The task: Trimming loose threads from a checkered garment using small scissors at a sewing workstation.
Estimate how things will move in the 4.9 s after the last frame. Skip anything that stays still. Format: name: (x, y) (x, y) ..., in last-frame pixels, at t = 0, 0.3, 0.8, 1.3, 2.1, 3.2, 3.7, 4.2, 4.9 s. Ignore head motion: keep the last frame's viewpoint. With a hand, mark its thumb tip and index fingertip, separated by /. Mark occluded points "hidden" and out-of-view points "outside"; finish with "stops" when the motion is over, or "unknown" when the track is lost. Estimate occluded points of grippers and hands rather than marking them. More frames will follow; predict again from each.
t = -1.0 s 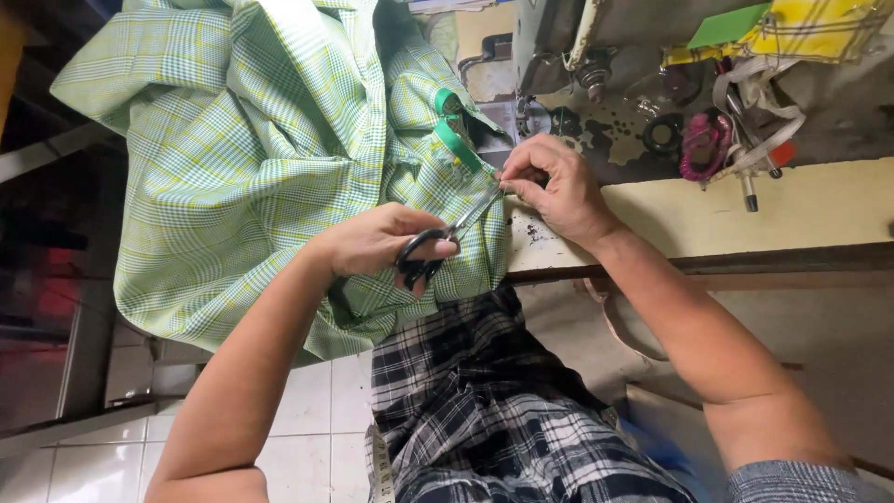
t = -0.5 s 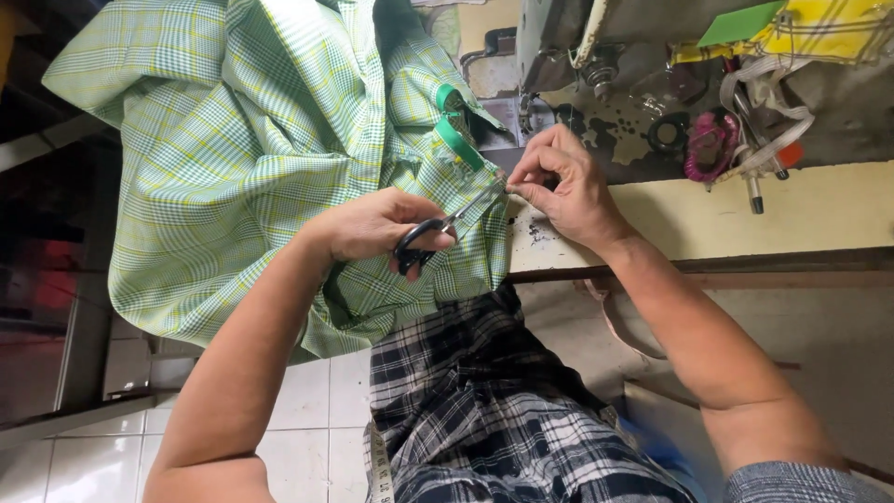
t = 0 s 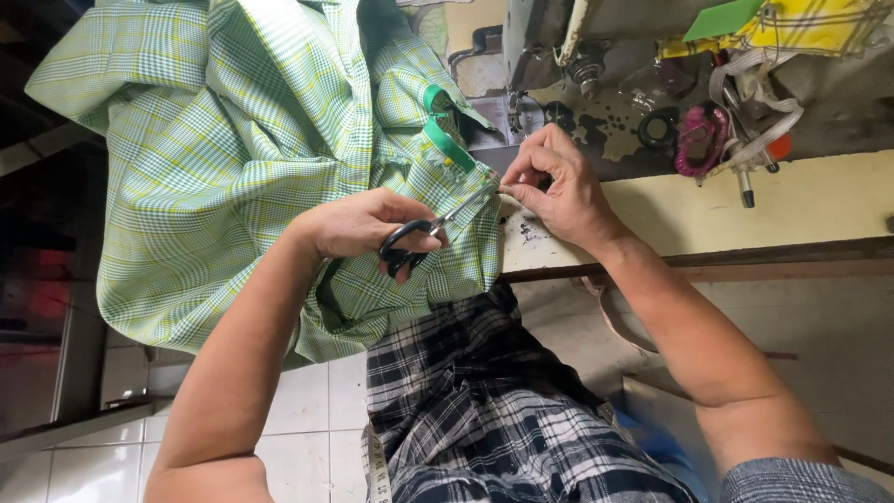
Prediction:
small black-handled scissors: (433, 229) (436, 226) (439, 229) (442, 228) (519, 263) (682, 111) stops
left hand: (441, 248)/(431, 255) (443, 245)/(435, 251) (445, 251)/(444, 253) (450, 249)/(453, 246) (518, 294)/(522, 248) (746, 210)/(744, 155) (667, 223)/(666, 211) (573, 189)/(579, 183) (582, 233)/(594, 223)
right hand: (499, 185)/(505, 184) (498, 196)/(502, 191) (499, 196)/(502, 192) (497, 196)/(501, 192) (674, 224)/(678, 223) (746, 207)/(746, 213) (711, 190)/(702, 199) (724, 406)/(746, 427) (613, 242)/(619, 214)

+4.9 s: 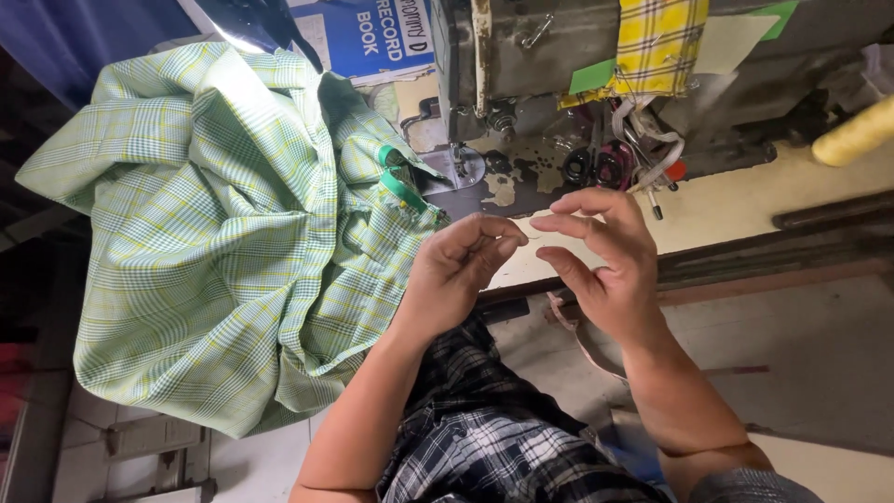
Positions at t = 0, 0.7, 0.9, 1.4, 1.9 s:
left hand: (513, 243)/(522, 234) (512, 248)/(522, 239) (512, 247)/(521, 238) (526, 238)/(542, 225) (529, 254)/(537, 251)
right hand: (538, 247)/(539, 224) (531, 239)/(537, 235) (536, 237)/(538, 237) (556, 218)/(543, 225) (531, 246)/(538, 249)

